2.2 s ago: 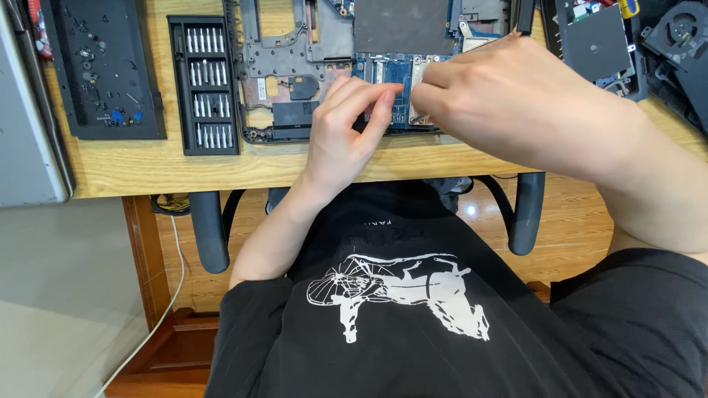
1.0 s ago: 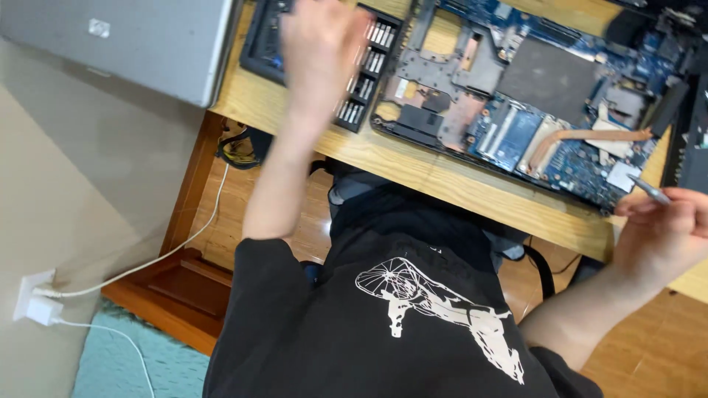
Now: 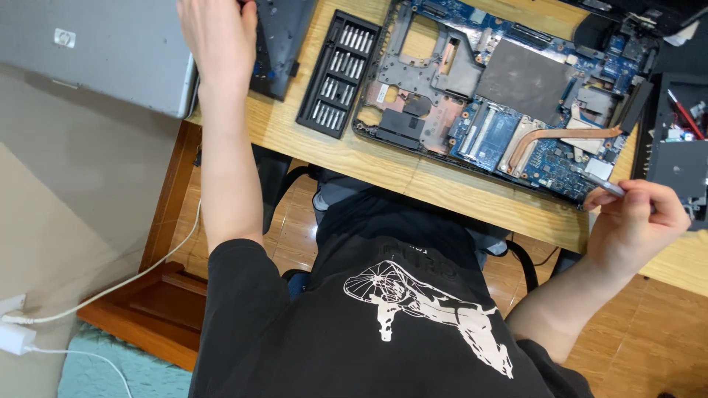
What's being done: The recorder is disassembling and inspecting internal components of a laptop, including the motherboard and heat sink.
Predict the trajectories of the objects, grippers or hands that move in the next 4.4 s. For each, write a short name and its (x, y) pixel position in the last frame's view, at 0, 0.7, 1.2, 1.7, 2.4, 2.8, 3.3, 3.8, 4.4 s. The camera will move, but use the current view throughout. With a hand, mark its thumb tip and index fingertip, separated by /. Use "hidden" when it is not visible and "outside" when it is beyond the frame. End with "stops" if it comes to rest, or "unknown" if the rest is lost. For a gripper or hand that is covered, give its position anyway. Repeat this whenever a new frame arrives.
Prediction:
silver precision screwdriver: (611, 188) (597, 191) (559, 198) (564, 209) (555, 213) (551, 211) (549, 212) (562, 199) (551, 197)
small metal screw: hidden hidden (500, 170) (511, 173) (508, 182) (505, 178) (506, 181) (521, 165) (503, 160)
left hand: (245, 5)/outside (390, 90)/(381, 91) (495, 166)/(496, 176) (503, 170)/(505, 174) (499, 183)/(508, 180) (500, 182)/(506, 175) (501, 182)/(508, 170) (497, 147)/(507, 135) (496, 163)/(508, 155)
right hand: (636, 189)/(617, 194) (617, 187)/(604, 191) (579, 199)/(576, 196) (566, 211)/(581, 207) (560, 214)/(576, 211) (550, 213)/(574, 212) (544, 211)/(569, 209) (558, 202)/(580, 200) (549, 203)/(571, 199)

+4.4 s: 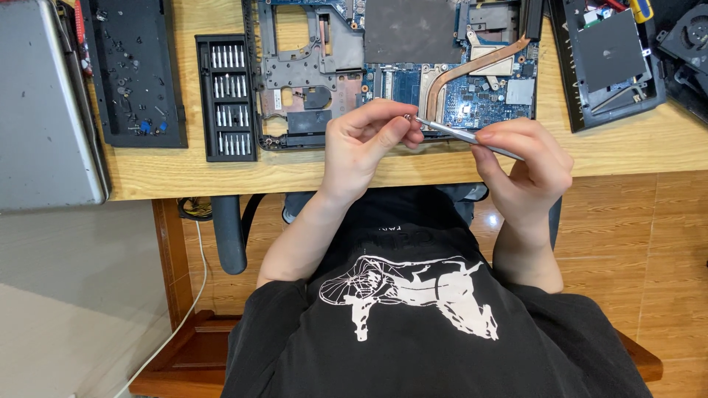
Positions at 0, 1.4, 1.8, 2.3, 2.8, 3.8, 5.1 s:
silver precision screwdriver: (469, 137) (463, 145) (455, 145) (455, 142) (462, 132) (507, 104) (485, 114)
small metal screw: (408, 116) (413, 148) (415, 150) (426, 145) (444, 130) (447, 118) (442, 123)
left hand: (402, 123)/(413, 109) (417, 153)/(415, 141) (425, 157)/(419, 140) (435, 153)/(431, 134) (439, 145)/(438, 112) (426, 139)/(426, 122) (429, 141)/(435, 115)
right hand: (472, 143)/(487, 133) (470, 145)/(473, 138) (468, 145)/(464, 137) (471, 145)/(463, 136) (486, 133)/(477, 129) (513, 106)/(517, 92) (487, 122)/(487, 110)

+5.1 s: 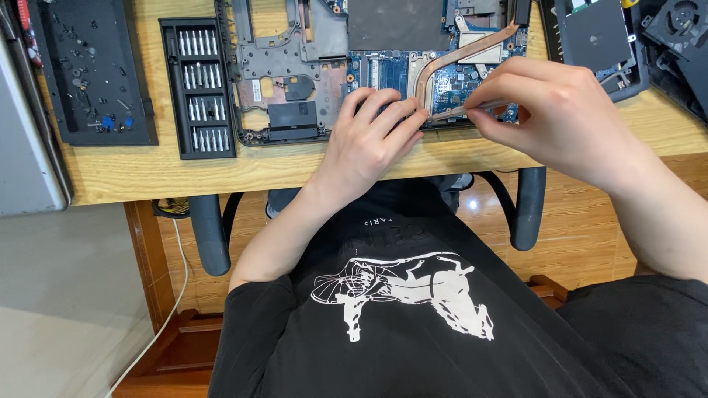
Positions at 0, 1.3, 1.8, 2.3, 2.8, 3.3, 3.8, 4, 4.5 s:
silver precision screwdriver: (473, 108) (461, 114) (445, 115) (439, 117) (435, 114) hidden hidden hidden (445, 109)
left hand: (417, 136)/(422, 110) (426, 124)/(422, 115) (426, 120)/(422, 112) (422, 123)/(423, 109) (423, 121)/(421, 109) (427, 121)/(422, 110) stops
right hand: (475, 117)/(475, 105) (476, 124)/(478, 109) (471, 133)/(466, 111) (486, 133)/(477, 119) (484, 119)/(468, 101) (468, 105)/(467, 89) (469, 103)/(470, 92) (463, 110)/(465, 96) (473, 106)/(478, 89)

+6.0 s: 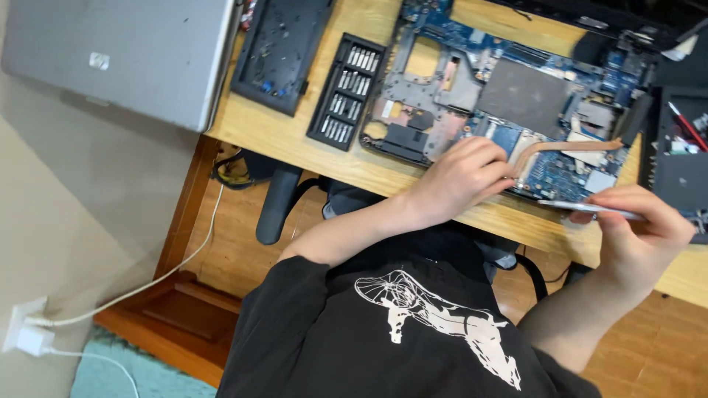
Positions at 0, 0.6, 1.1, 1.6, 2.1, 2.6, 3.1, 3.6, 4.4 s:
silver precision screwdriver: (592, 209) (617, 191) (609, 189) (594, 188) (579, 196) (581, 199) (536, 209) (531, 210) (533, 218)
left hand: (509, 186)/(509, 174) (368, 69)/(362, 65) unknown
right hand: (586, 211)/(586, 205) (611, 197)/(620, 200) (612, 191)/(616, 194) (600, 193)/(602, 196) (584, 200)/(589, 198) (583, 202)/(589, 196) (542, 216)/(549, 211) (539, 218)/(546, 212) (535, 223)/(544, 217)

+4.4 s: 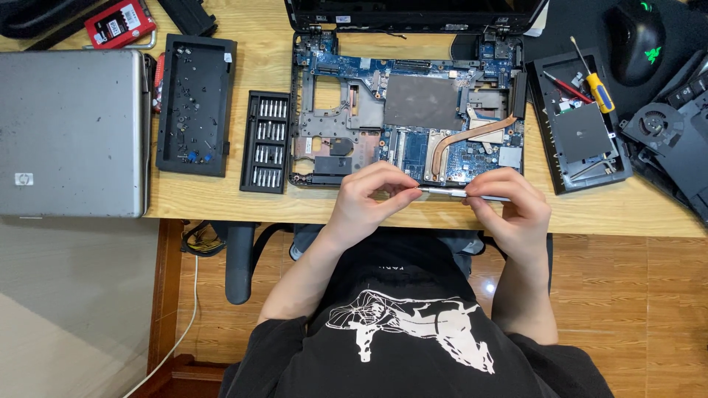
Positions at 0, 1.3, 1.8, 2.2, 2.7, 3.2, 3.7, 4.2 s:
left hand: (415, 195)/(414, 185) (414, 188)/(412, 181) (414, 188)/(412, 181) (414, 188)/(413, 183) (414, 186)/(414, 182) (414, 183)/(414, 179) (410, 185)/(411, 178) (403, 181)/(405, 177)
right hand: (469, 197)/(472, 190) (467, 196)/(472, 187) (468, 196)/(473, 187) (468, 195)/(473, 186) (469, 196)/(473, 189) (468, 195)/(472, 190) (466, 192)/(468, 185) (451, 196)/(454, 184)

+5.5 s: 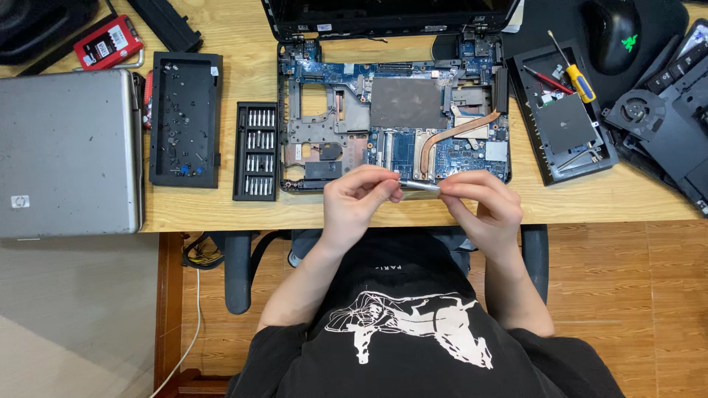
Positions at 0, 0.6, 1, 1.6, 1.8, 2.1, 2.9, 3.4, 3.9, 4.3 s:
silver precision screwdriver: (434, 188) (435, 192) (435, 199) (427, 199) (428, 201) (429, 202) (479, 179) (504, 115) (461, 116) (451, 115)
small metal screw: (398, 181) (400, 187) (401, 201) hidden hidden hidden hidden (450, 122) (425, 132) (419, 130)
left hand: (392, 187)/(397, 179) (393, 189)/(398, 183) (397, 207)/(397, 197) (411, 203)/(410, 189) (415, 203)/(412, 189) (416, 206)/(414, 189) (433, 198)/(432, 172) (437, 188)/(426, 152) stops
right hand: (441, 195)/(446, 186) (444, 198)/(446, 190) (440, 200)/(437, 193) (441, 200)/(433, 196) (444, 202)/(435, 197) (446, 203)/(436, 197) (492, 183)/(483, 180) (514, 107)/(509, 111) (457, 115)/(460, 106) (445, 116)/(447, 107)

